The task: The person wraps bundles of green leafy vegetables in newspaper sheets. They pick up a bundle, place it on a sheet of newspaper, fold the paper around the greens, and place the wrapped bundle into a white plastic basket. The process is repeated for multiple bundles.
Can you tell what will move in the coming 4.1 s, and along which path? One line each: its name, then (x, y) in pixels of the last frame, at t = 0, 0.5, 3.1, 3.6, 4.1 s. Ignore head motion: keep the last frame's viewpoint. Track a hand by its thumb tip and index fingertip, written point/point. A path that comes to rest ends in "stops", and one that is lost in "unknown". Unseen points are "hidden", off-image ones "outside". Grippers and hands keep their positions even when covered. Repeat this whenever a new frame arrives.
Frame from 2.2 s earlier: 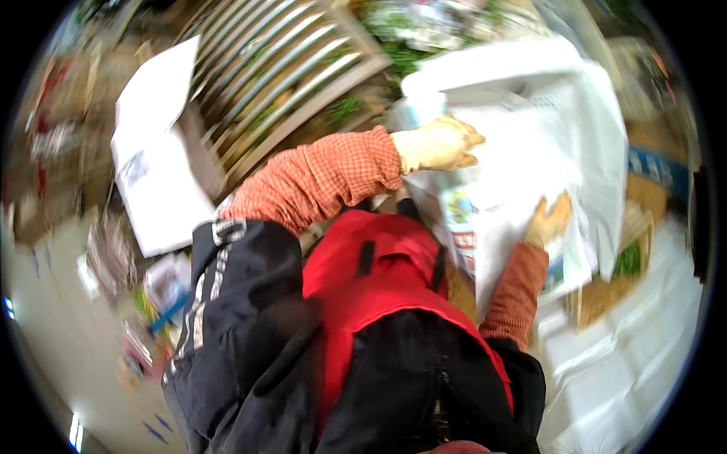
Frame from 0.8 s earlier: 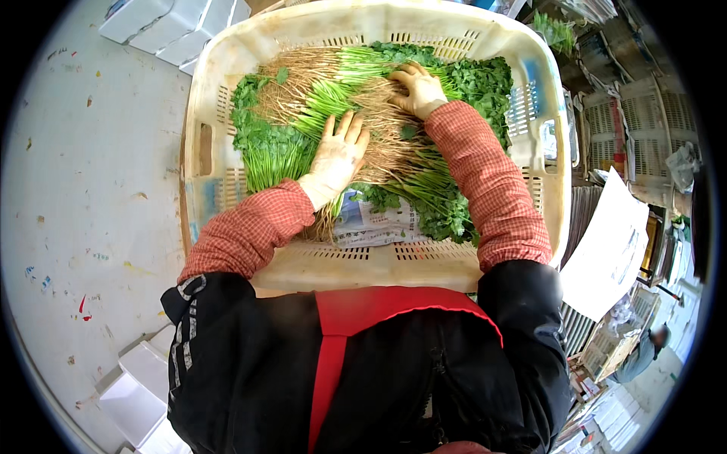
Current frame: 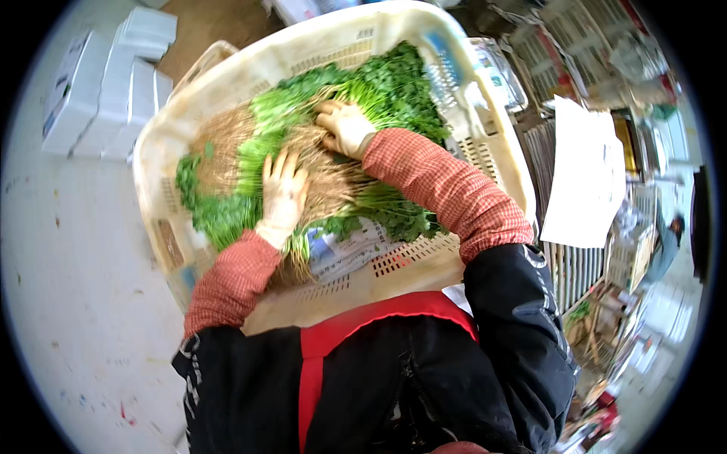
large bunch of cilantro with roots: (358, 153) (368, 136) (387, 148) (383, 131) (388, 150)
left hand: (306, 180)/(304, 172) (307, 160)/(302, 148) (326, 121)/(326, 124) (323, 210)/(322, 189) (334, 214)/(330, 207)
right hand: (327, 138)/(319, 122) (323, 173)/(319, 141) (339, 146)/(338, 109) (344, 155)/(335, 139) (358, 156)/(342, 133)

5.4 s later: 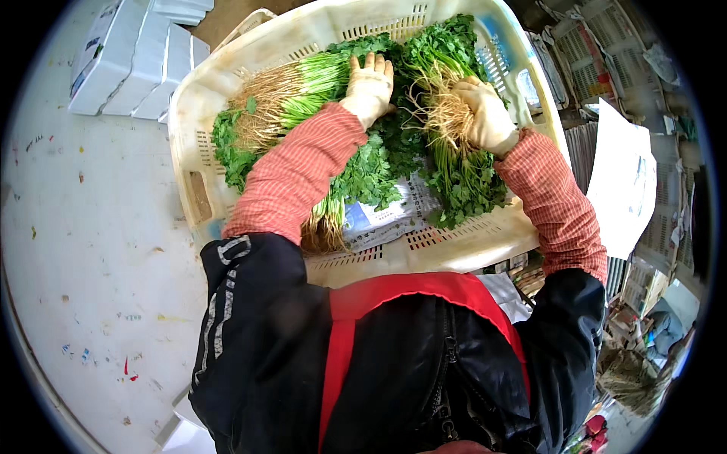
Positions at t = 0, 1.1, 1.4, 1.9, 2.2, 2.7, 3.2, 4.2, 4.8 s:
large bunch of cilantro with roots: (452, 119) (450, 120) (436, 121) (442, 123) (485, 109) (518, 105) (631, 334) (567, 291) (579, 295)
left hand: (388, 97)/(387, 63) (415, 78)/(412, 87) (403, 79)/(407, 80) (355, 42)/(364, 38) (383, 77)/(375, 59) (400, 98)/(388, 74) (623, 149)/(613, 64) (614, 253)/(599, 241) (608, 282)/(600, 270)
right hand: (470, 111)/(453, 90) (442, 117)/(441, 86) (392, 106)/(396, 68) (422, 90)/(424, 73) (499, 74)/(495, 61) (580, 69)/(574, 56) (640, 356)/(646, 347) (596, 301)/(592, 293) (570, 324)/(571, 316)

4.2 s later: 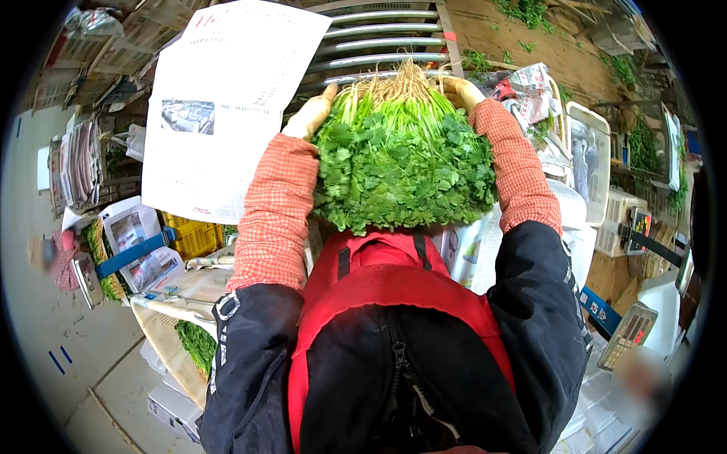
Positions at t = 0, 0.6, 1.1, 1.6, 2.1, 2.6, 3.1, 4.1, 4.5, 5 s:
large bunch of cilantro with roots: (400, 153) (398, 147) (387, 148) (380, 151) (396, 151) (375, 141) (376, 143) (382, 140) (400, 132) (409, 144)
thin cilantro stalk: hidden hidden hidden hidden hidden hidden hidden hidden (346, 133) (339, 166)
left hand: (334, 86)/(334, 99) (357, 117)/(357, 116) (345, 106)/(333, 105) (344, 110)/(341, 115) (355, 125)/(342, 118) (348, 123)/(341, 114) (346, 120)/(335, 110) (347, 116)/(336, 108) (364, 114)/(339, 93) (367, 131)/(347, 91)
right hand: (444, 77)/(434, 80) (459, 144)/(456, 130) (440, 108)/(437, 93) (363, 100)/(369, 102) (464, 110)/(470, 105) (396, 83)/(392, 65) (374, 103)/(377, 104) (358, 110)/(364, 108) (348, 142)/(347, 135) (344, 180)/(340, 171)

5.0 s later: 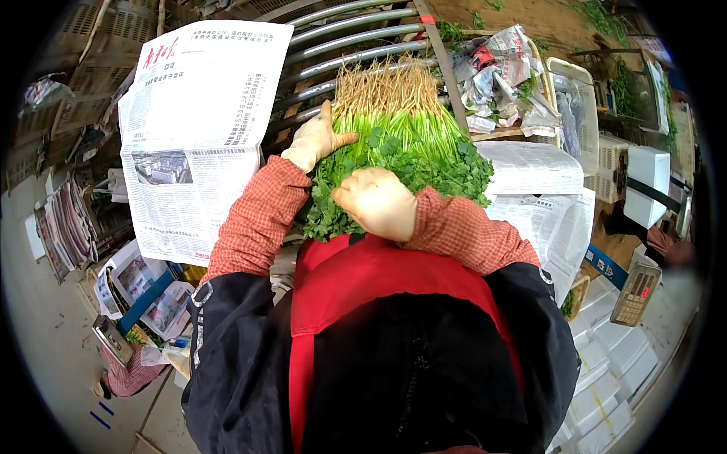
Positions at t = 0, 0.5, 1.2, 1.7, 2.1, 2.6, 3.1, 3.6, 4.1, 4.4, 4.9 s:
large bunch of cilantro with roots: (400, 142) (394, 151) (389, 158) (390, 190) (418, 116) (422, 86) (432, 89) (455, 67) (515, 84) (503, 100) (512, 98)
leafy cilantro sprig: hidden hidden hidden hidden hidden hidden (247, 82) (267, 70) (307, 47) outside hidden
thin cilantro stalk: (341, 195) (492, 46) hidden hidden hidden hidden hidden hidden hidden hidden hidden
left hand: (355, 138)/(323, 99) (353, 119)/(322, 98) (380, 146)/(349, 111) (403, 200)/(394, 166) (380, 136)/(334, 81) (281, 149)/(258, 128) (248, 133)/(238, 114) (328, 59)/(334, 30) (325, 33)/(326, 33) outside (533, 41)/outside
right hand: (349, 208)/(343, 200) (498, 91)/(513, 75) (369, 113)/(358, 103) (396, 172)/(381, 154) (405, 129)/(395, 119) (463, 46)/(454, 22) (462, 48)/(439, 26) (520, 30)/(521, 10) (594, 82)/(601, 68) (573, 88)/(578, 71) (553, 91)/(562, 64)

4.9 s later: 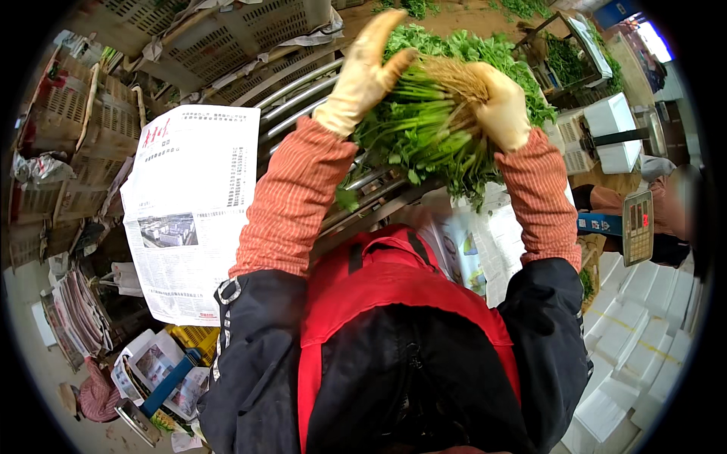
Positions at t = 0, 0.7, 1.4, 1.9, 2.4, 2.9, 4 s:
large bunch of cilantro with roots: (443, 111) (361, 194) (369, 192) (356, 187) (521, 228) (486, 227) (499, 204)
left hand: (421, 58)/(402, 13) (346, 161)/(318, 161) (334, 163)/(315, 164) (329, 153)/(335, 157) (545, 197)/(536, 176) (501, 211)/(492, 190) (377, 306)/(371, 281)
right hand: (466, 88)/(463, 63) (334, 125)/(336, 122) (400, 137)/(408, 138) (382, 151)/(384, 131) (566, 245)/(569, 223) (498, 239)/(511, 242) (510, 219)/(518, 214)

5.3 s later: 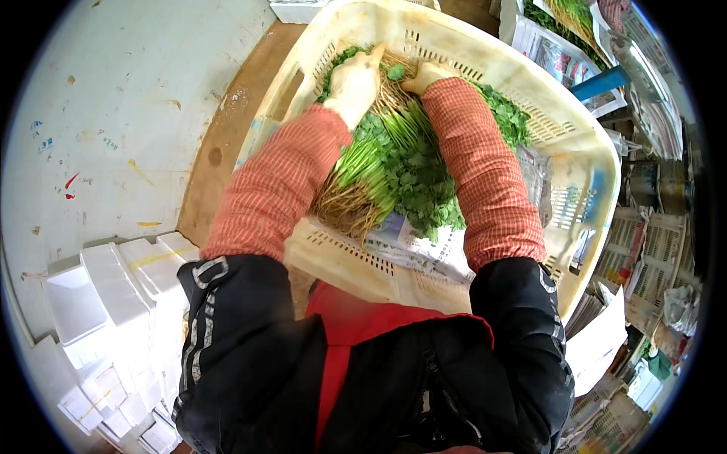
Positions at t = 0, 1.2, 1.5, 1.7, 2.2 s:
bunch of cilantro with roots: (418, 131) (429, 133) (440, 131) (455, 134) (428, 131)
left hand: (375, 72)/(375, 51) (404, 114)/(392, 96) (377, 98)/(385, 100) (378, 99)/(383, 100) (398, 104)/(392, 91)
right hand: (403, 88)/(425, 70) (381, 85)/(403, 68) (424, 73)/(433, 61) (463, 69)/(469, 58) (402, 75)/(397, 52)

